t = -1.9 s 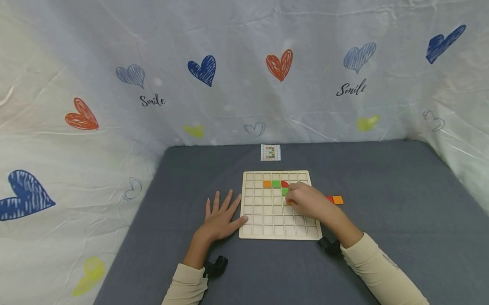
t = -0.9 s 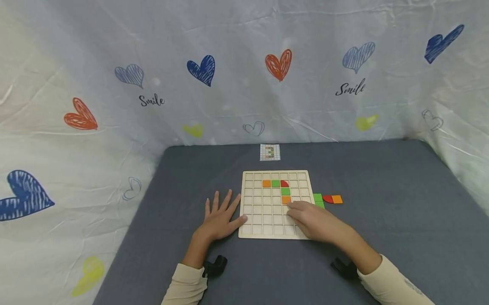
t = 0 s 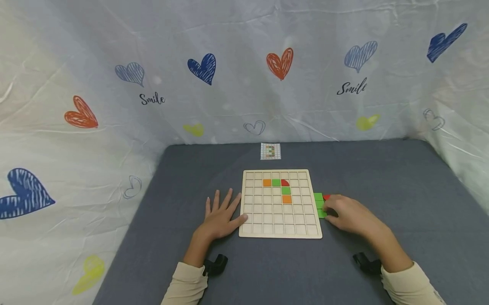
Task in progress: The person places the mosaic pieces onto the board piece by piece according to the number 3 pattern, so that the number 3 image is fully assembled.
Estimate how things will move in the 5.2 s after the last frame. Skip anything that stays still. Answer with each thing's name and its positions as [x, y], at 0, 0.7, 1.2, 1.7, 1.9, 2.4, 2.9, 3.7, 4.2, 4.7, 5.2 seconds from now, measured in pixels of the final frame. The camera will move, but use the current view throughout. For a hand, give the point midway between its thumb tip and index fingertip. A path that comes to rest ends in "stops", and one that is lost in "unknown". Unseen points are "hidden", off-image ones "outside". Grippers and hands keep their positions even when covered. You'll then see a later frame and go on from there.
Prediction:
green square tile: [322, 213] [323, 216] [323, 217] [322, 213] [318, 211] [303, 206] [289, 205] [276, 201] stops
right hand: [323, 216] [325, 218] [322, 219] [319, 215] [316, 214] [300, 208] [287, 205] [279, 204] [280, 202] [278, 203] [280, 218]

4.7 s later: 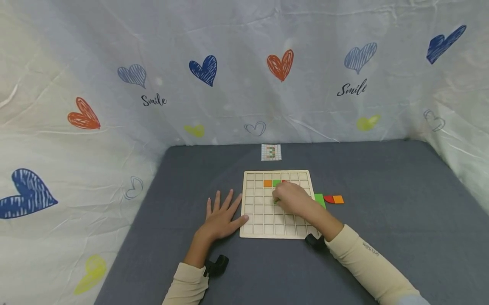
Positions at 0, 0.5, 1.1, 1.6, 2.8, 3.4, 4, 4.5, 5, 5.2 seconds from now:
green square tile: [321, 205] [321, 205] [320, 205] [320, 206] [322, 211] [321, 208] [306, 211] [296, 212] [290, 211] [287, 212]
right hand: [279, 203] [281, 218] [308, 226] [320, 214] [319, 213] [316, 210] [303, 214] [294, 215] [288, 214] [287, 215]

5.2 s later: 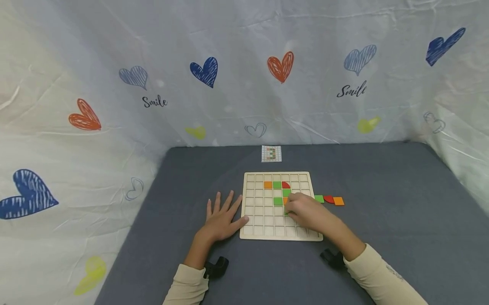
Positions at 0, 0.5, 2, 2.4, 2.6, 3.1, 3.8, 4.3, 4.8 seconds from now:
red quarter-circle tile: [329, 199] [329, 199] [333, 205] [331, 205] [331, 206] [329, 208] [321, 212] [306, 218] [295, 222]
right hand: [287, 216] [292, 218] [328, 212] [328, 209] [328, 210] [327, 212] [318, 217] [305, 221] [293, 226]

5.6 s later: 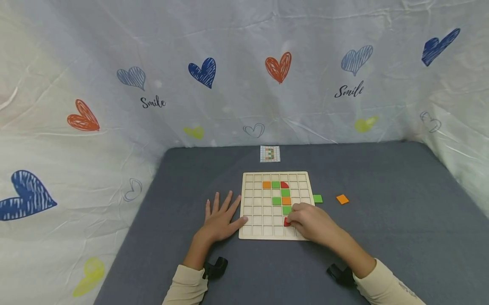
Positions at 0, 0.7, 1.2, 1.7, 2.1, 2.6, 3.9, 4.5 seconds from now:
green square tile: [318, 198] [318, 198] [318, 198] [318, 202] [319, 205] [324, 208] [289, 219] [280, 221]
right hand: [287, 225] [292, 241] [296, 236] [313, 206] [319, 209] [322, 210] [288, 221] [284, 223]

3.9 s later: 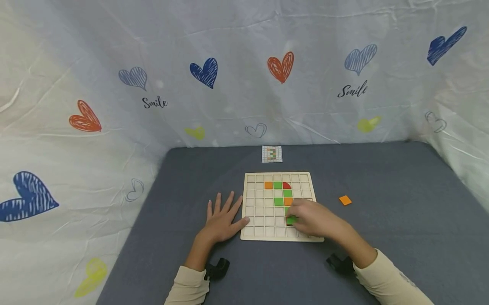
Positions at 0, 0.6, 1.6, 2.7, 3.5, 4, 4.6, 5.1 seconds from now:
green square tile: [291, 220] [282, 223] stops
orange square tile: [345, 200] [345, 200] [345, 200] hidden [336, 206] [322, 210] [302, 218] [285, 224]
right hand: [290, 222] [286, 225] [282, 229] [336, 199] [333, 209] [317, 213] [299, 220] [286, 225]

